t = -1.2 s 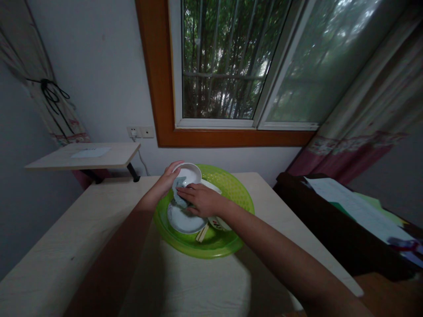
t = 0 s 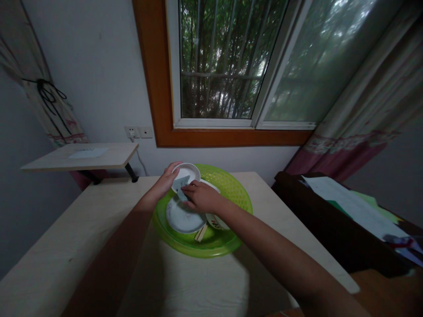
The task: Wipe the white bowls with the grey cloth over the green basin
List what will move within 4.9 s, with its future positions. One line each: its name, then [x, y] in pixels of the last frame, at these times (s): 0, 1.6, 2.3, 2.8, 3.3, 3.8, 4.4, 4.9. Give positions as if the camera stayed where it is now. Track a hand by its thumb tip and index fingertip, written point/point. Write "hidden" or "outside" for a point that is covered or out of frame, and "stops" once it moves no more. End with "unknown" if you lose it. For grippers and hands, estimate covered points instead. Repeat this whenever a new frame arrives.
grey cloth: [181, 187] [188, 183] [177, 189] [188, 178] [180, 187] [180, 190] [186, 182] [181, 186]
right hand: [185, 204]/[183, 193] [192, 189]/[192, 188] [180, 208]/[175, 192] [189, 190]/[193, 186] [184, 201]/[183, 193] [182, 203]/[185, 197] [194, 186]/[196, 185] [186, 202]/[188, 192]

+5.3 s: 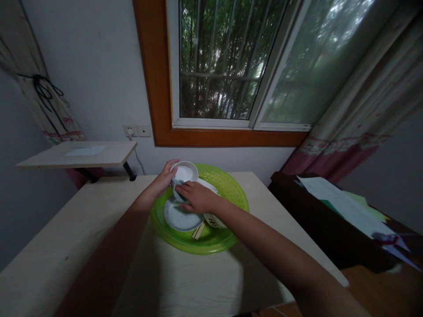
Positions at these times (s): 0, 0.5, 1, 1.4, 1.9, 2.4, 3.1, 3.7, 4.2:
grey cloth: [178, 189] [184, 179] [178, 185] [185, 182] [179, 183] [184, 181] [177, 189] [181, 184] [176, 188]
right hand: [181, 206]/[176, 189] [191, 186]/[189, 182] [186, 194]/[180, 190] [191, 187]/[192, 187] [187, 196]/[183, 189] [189, 193]/[188, 184] [180, 202]/[177, 190] [187, 197]/[186, 190] [180, 199]/[178, 191]

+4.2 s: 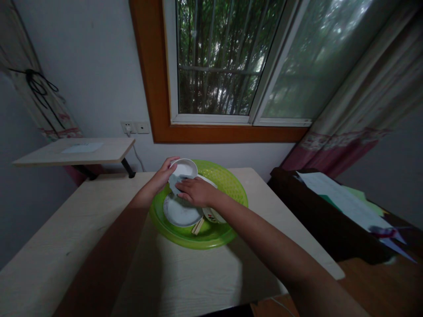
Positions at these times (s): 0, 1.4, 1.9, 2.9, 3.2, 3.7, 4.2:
grey cloth: [175, 184] [182, 180] [179, 182] [182, 176] [182, 177] [177, 186] [181, 180]
right hand: [179, 196]/[177, 187] [186, 189]/[189, 185] [182, 197]/[181, 187] [182, 187]/[187, 179] [182, 188]/[187, 182] [178, 202]/[175, 185] [182, 188]/[190, 186]

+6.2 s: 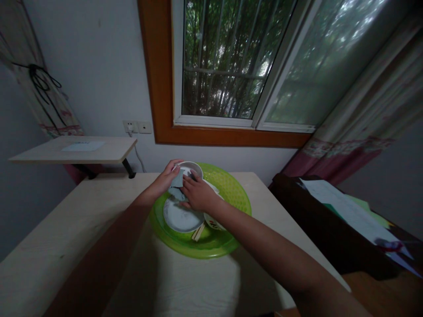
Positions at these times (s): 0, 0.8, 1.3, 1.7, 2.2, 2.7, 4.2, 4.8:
grey cloth: [178, 184] [179, 183] [176, 185] [177, 189] [178, 194] [179, 194] [184, 187] [179, 195]
right hand: [179, 205]/[181, 188] [182, 203]/[183, 190] [176, 204]/[178, 187] [180, 194]/[174, 187] [185, 197]/[180, 194] [186, 195]/[175, 186] [181, 197]/[185, 183] [185, 200]/[179, 187]

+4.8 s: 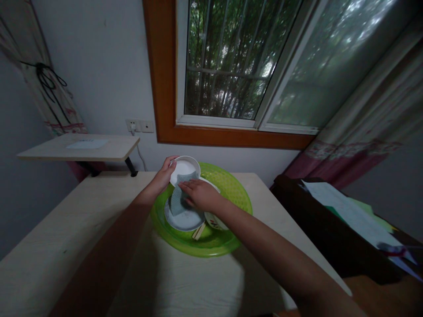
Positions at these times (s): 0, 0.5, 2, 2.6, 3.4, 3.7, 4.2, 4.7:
small white bowl: [185, 173] [184, 174] [175, 183] [181, 174] [182, 174] [183, 177] [178, 177] [184, 178]
grey cloth: [180, 194] [192, 180] [189, 186] [179, 191] [176, 186] [175, 187] [175, 191] [173, 189]
left hand: [176, 161]/[178, 158] [181, 166]/[181, 160] [171, 171]/[175, 167] [174, 160]/[176, 164] [173, 161]/[175, 165] [177, 163]/[177, 168] [172, 162]/[172, 166] [178, 165]/[179, 169]
right hand: [186, 199]/[180, 186] [194, 183]/[192, 183] [191, 190]/[189, 190] [179, 204]/[176, 190] [173, 208]/[170, 186] [174, 206]/[171, 179] [174, 206]/[177, 194] [169, 208]/[171, 179]

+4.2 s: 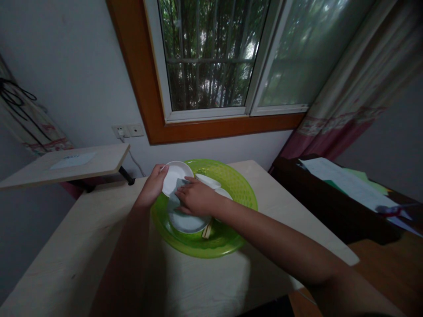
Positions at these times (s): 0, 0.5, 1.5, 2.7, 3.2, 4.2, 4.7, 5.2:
grey cloth: [177, 195] [174, 193] [175, 191] [178, 183] [175, 189] [175, 194] [172, 194] [172, 184]
right hand: [178, 210]/[179, 197] [174, 213]/[171, 183] [172, 208]/[172, 182] [186, 192]/[185, 193] [180, 202]/[179, 195] [179, 209]/[179, 193] [174, 219]/[169, 186] [173, 201]/[171, 189]

